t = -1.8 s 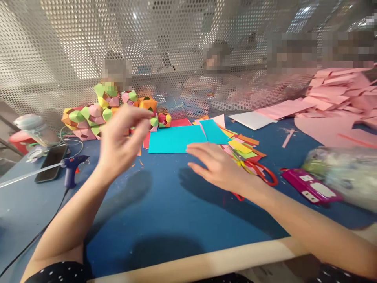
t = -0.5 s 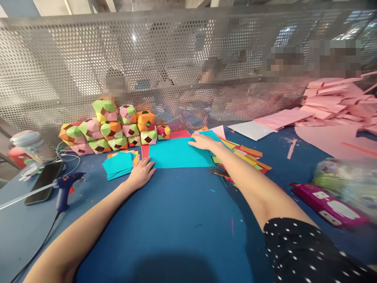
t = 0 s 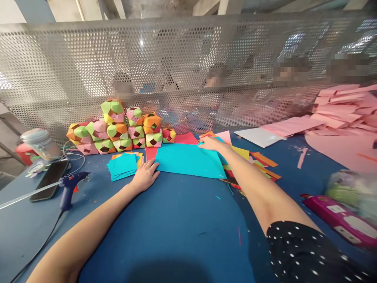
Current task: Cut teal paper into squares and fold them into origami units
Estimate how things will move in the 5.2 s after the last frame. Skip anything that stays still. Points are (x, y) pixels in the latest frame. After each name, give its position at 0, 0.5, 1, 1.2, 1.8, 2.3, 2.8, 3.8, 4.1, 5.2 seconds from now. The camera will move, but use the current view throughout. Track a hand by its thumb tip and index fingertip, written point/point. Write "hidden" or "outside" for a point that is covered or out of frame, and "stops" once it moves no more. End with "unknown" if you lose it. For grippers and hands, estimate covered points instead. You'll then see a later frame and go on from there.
large teal paper sheet: (188, 160) (224, 172) (223, 175) (209, 174) (193, 201) (190, 211) (194, 213) (200, 206) (198, 207) (190, 217)
left hand: (159, 172)/(159, 164) (159, 171)/(160, 165) (164, 169)/(160, 156) (165, 176)/(163, 172) (153, 182)/(148, 185) (153, 188)/(154, 188) (148, 201)/(154, 195) (148, 197)/(151, 197) (146, 197)/(147, 198) (164, 211)/(165, 209)
right hand: (199, 147)/(199, 143) (222, 144)/(222, 144) (230, 144)/(222, 137) (220, 145)/(214, 140) (208, 162)/(205, 163) (164, 169)/(165, 169) (184, 206)/(180, 209) (204, 213)/(197, 215) (206, 213)/(198, 215) (157, 165)/(157, 161)

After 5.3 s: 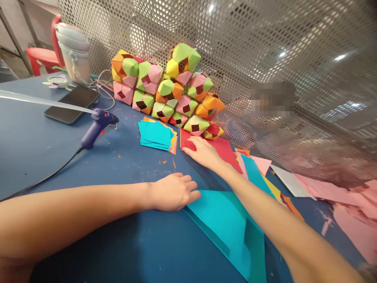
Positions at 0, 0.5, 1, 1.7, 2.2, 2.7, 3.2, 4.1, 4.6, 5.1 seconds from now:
large teal paper sheet: (231, 225) (229, 223) (230, 224) (228, 218) (230, 216) (230, 216) (229, 212) stops
stack of small teal paper squares: (156, 134) (156, 134) (156, 134) (156, 134) (156, 134) (156, 134) (156, 134) (159, 129) (159, 124) (160, 119)
left hand: (188, 201)/(189, 199) (190, 199)/(189, 199) (187, 192)/(189, 194) (182, 183)/(192, 184) (171, 177)/(179, 178) (170, 178)/(177, 178) (191, 158)/(179, 156) (157, 140)/(152, 134) (160, 132)/(150, 133) (153, 124)/(150, 127)
right hand: (184, 148)/(186, 142) (193, 137)/(193, 143) (199, 148)/(197, 145) (220, 219)/(228, 202) (240, 222)/(227, 219) (232, 226)/(221, 226) (230, 221)/(220, 219) (231, 218)/(220, 216) (231, 217)/(218, 214) (230, 214)/(219, 212)

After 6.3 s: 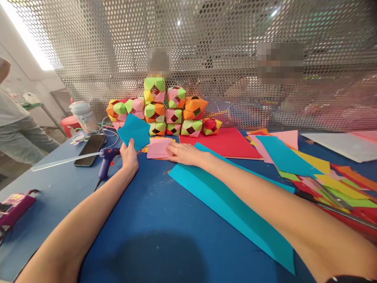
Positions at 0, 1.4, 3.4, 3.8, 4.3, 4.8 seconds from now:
stack of small teal paper squares: (135, 132) (144, 131) (153, 143) (155, 154) (149, 148) (142, 142)
stack of small pink and orange paper squares: (160, 149) (164, 147) (187, 122) (161, 134) (157, 146) (162, 143)
left hand: (132, 139)/(133, 136) (139, 136)/(140, 133) (148, 145)/(147, 142) (152, 146)/(151, 142) (154, 145)/(150, 141) (155, 146)/(152, 138)
right hand: (167, 159)/(168, 153) (171, 129)/(172, 132) (192, 125)/(196, 112) (168, 134)/(173, 120) (163, 142)/(165, 135) (167, 146)/(168, 137)

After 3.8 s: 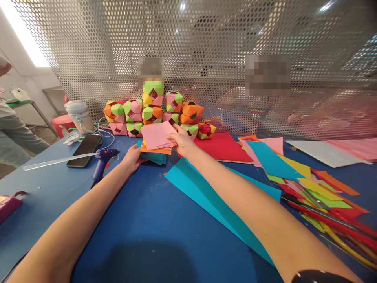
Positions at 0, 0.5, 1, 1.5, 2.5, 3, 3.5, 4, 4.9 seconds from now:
stack of small teal paper squares: (152, 156) (146, 150) (140, 143) (141, 141) (151, 139) (156, 138) hidden hidden hidden
stack of small pink and orange paper squares: (158, 137) (154, 148) (159, 145) (158, 143) (158, 145) (157, 147) (157, 145) (159, 143) (156, 141)
left hand: (149, 148)/(148, 144) (152, 147)/(148, 143) (153, 148)/(149, 140) (153, 145)/(151, 138) (152, 139)/(149, 134) (147, 134)/(149, 138) (151, 146)/(149, 139) (152, 148)/(151, 141) (148, 149)/(145, 137)
right hand: (166, 137)/(171, 124) (160, 145)/(162, 138) (164, 148)/(165, 140) (163, 142)/(163, 135) (163, 134)/(165, 132) (167, 132)/(164, 133) (170, 126)/(165, 132) (168, 146)/(167, 142) (168, 147)/(167, 136)

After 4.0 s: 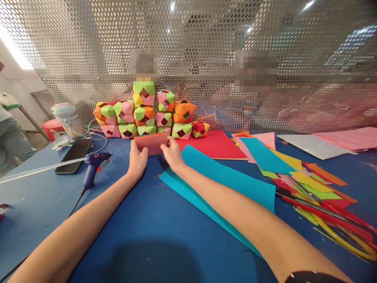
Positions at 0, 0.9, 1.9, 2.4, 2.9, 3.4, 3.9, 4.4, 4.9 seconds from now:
large teal paper sheet: (219, 191) (219, 191) (217, 187) (219, 187) (219, 190) (227, 193) (220, 195) (225, 189) (226, 190)
left hand: (145, 151)/(144, 143) (141, 151)/(138, 139) (147, 153)/(150, 145) (178, 164)/(179, 153) (174, 180)/(175, 164) (183, 185)/(190, 172) (189, 185)/(193, 178) (182, 180)/(186, 173) (178, 183)/(185, 173)
right hand: (161, 147)/(160, 143) (161, 148)/(161, 137) (210, 224)/(201, 197) (234, 229)/(221, 208) (249, 217)/(237, 210) (245, 196)/(235, 178) (222, 178)/(213, 178) (233, 184)/(221, 182) (237, 189)/(225, 189)

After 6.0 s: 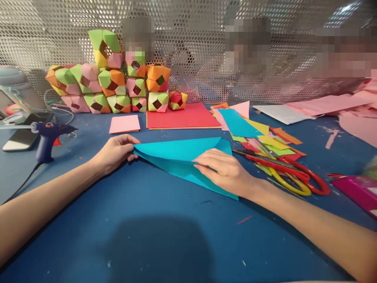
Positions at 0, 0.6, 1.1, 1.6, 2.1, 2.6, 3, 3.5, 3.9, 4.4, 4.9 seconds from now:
large teal paper sheet: (191, 161) (187, 163) (192, 191) (188, 195) (188, 196) (193, 198) stops
left hand: (138, 149)/(138, 145) (131, 144)/(135, 140) (138, 144)/(138, 142) (129, 147)/(137, 147) (133, 141)/(136, 142) (135, 144)/(138, 145) (135, 145)/(138, 146) (136, 145)/(139, 145) (136, 144)/(140, 145) (131, 142)/(136, 143) (139, 146)/(139, 147)
right hand: (197, 166)/(190, 167) (190, 153)/(182, 155) (193, 153)/(184, 153) (185, 183)/(178, 184) (182, 168)/(175, 169) (178, 192)/(175, 198) (183, 196)/(178, 198) (183, 197)/(177, 200) (186, 198)/(179, 203) (187, 203)/(177, 201) (186, 204)/(178, 204)

